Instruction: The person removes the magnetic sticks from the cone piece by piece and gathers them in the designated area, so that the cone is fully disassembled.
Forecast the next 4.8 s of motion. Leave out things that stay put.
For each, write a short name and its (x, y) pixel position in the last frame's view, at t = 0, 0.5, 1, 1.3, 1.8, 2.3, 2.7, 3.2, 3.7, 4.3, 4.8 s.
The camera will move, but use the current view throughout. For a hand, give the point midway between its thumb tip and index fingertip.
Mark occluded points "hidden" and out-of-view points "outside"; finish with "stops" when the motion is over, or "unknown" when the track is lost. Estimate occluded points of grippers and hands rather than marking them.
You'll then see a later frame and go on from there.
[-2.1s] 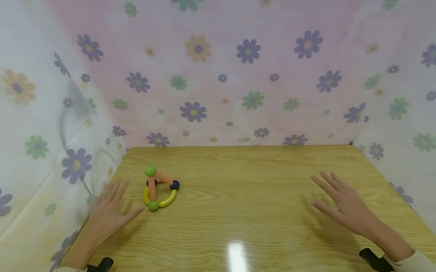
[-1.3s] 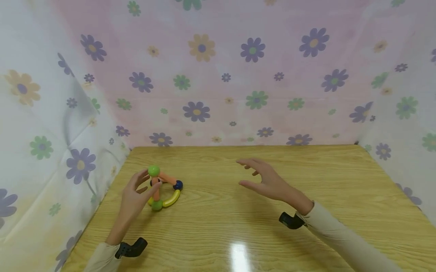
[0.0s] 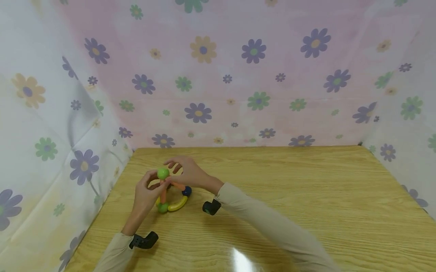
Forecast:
green magnetic ball: (163, 174) (163, 174) (163, 174) (163, 174) (164, 169) (177, 167) (192, 168) (204, 168) (209, 169) stops
right hand: (167, 174) (163, 179) (163, 179) (162, 177) (162, 171) (177, 169) (191, 170) (203, 169) (210, 170) (212, 171) (214, 170)

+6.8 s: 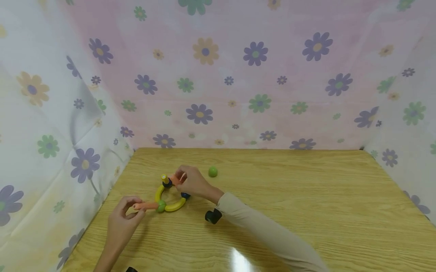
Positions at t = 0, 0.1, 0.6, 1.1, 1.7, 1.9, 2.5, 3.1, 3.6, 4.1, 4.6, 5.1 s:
ring of curved magnetic sticks and balls: (171, 197) (171, 198) (171, 198) (170, 199) (170, 202) (170, 204) (172, 205) (171, 210) stops
straight yellow magnetic stick: (166, 180) (166, 179) (166, 180) (166, 183) (166, 185) (167, 186) (172, 187) (172, 190) (189, 191) (200, 201) (202, 204) (206, 204)
straight orange magnetic stick: (178, 184) (179, 183) (188, 184) (194, 195) (196, 214) (192, 222) (182, 237) (161, 247) (152, 238) stops
straight orange magnetic stick: (146, 206) (145, 207) (141, 216) (139, 219) (142, 216) (130, 219) (139, 203) (145, 193) (154, 188) (159, 186) stops
left hand: (147, 205) (146, 207) (143, 216) (144, 218) (160, 210) (167, 205) (176, 203) (177, 207) (182, 209) (189, 209) stops
right hand: (178, 183) (181, 183) (189, 185) (195, 198) (199, 219) (195, 228) (185, 201) (172, 191) (191, 194) (203, 204) (206, 206) (208, 206)

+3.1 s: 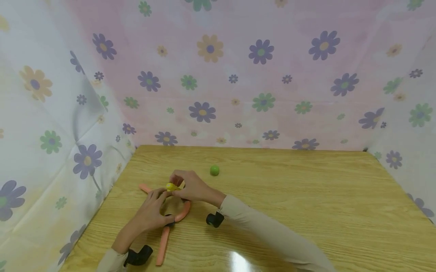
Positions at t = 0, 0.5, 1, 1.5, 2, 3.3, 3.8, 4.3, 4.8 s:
straight yellow magnetic stick: (174, 188) (192, 190) (202, 200) (205, 203) (209, 203) (238, 174) (243, 172) stops
straight orange magnetic stick: (163, 246) (153, 236) (153, 237) (154, 237) (153, 237) (153, 237) (157, 240) (166, 248) (170, 251)
straight orange magnetic stick: (147, 190) (157, 186) (161, 184) (161, 183) (161, 183) (162, 183) (159, 185) (151, 191) (147, 195)
left hand: (179, 205) (184, 208) (191, 208) (194, 205) (194, 206) (193, 206) (194, 205) (191, 206) (187, 210)
right hand: (175, 190) (193, 192) (205, 203) (208, 205) (210, 205) (242, 176) (247, 173) (250, 172) (250, 171)

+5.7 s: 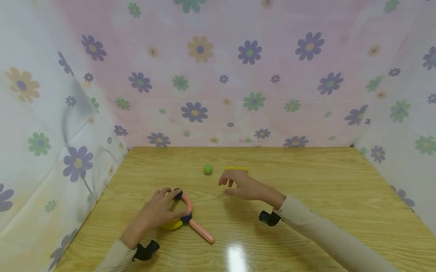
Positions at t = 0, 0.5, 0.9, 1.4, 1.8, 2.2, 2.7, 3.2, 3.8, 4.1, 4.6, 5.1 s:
ring of curved magnetic sticks and balls: (174, 211) (179, 212) (179, 213) (179, 215) (180, 216) (181, 216) stops
straight orange magnetic stick: (202, 231) (213, 217) (214, 213) (213, 208) (214, 207) (215, 208) (216, 208) (217, 207) (226, 200) (231, 194) (237, 182) (238, 179)
straight orange magnetic stick: (146, 222) (150, 238) (157, 243) (157, 248) (158, 248) (159, 249) (162, 250) (163, 252) (161, 251) (161, 252) (165, 254) (175, 256)
left hand: (188, 202) (188, 204) (187, 208) (196, 216) unknown
right hand: (225, 189) (215, 211) (214, 213) (215, 208) (216, 209) (218, 210) (219, 211) (220, 210) (228, 203) (233, 196) (240, 184) (241, 180)

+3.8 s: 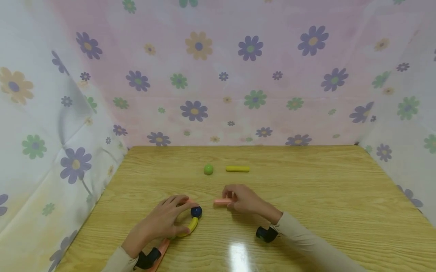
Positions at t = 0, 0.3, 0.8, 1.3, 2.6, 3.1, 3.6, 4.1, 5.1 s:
ring of curved magnetic sticks and balls: (181, 218) (181, 219) (181, 218) (182, 221) (178, 222) (182, 220) (182, 220) (183, 223) (185, 226)
straight orange magnetic stick: (227, 202) (232, 195) (238, 182) (239, 179) stops
straight orange magnetic stick: (161, 254) (161, 255) (164, 257) (174, 259) (191, 258) (212, 243) (216, 236) (218, 231) (224, 213)
left hand: (198, 219) (198, 218) (197, 218) (198, 218) (191, 221) (197, 215) (201, 217) (202, 220) (206, 228)
right hand: (229, 204) (234, 196) (241, 184) (242, 180) (232, 190) (223, 206) (217, 225) (219, 232) (225, 216)

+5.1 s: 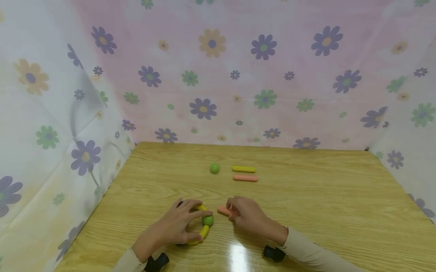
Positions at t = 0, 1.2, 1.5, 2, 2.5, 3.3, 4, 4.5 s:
ring of curved magnetic sticks and balls: (191, 224) (191, 223) (191, 223) (192, 223) (192, 224) (193, 226) (200, 230) (199, 232)
straight orange magnetic stick: (230, 213) (245, 191) (245, 188) stops
right hand: (231, 216) (248, 192) (248, 189) (248, 188) (250, 186) (245, 189) (231, 204) (217, 218)

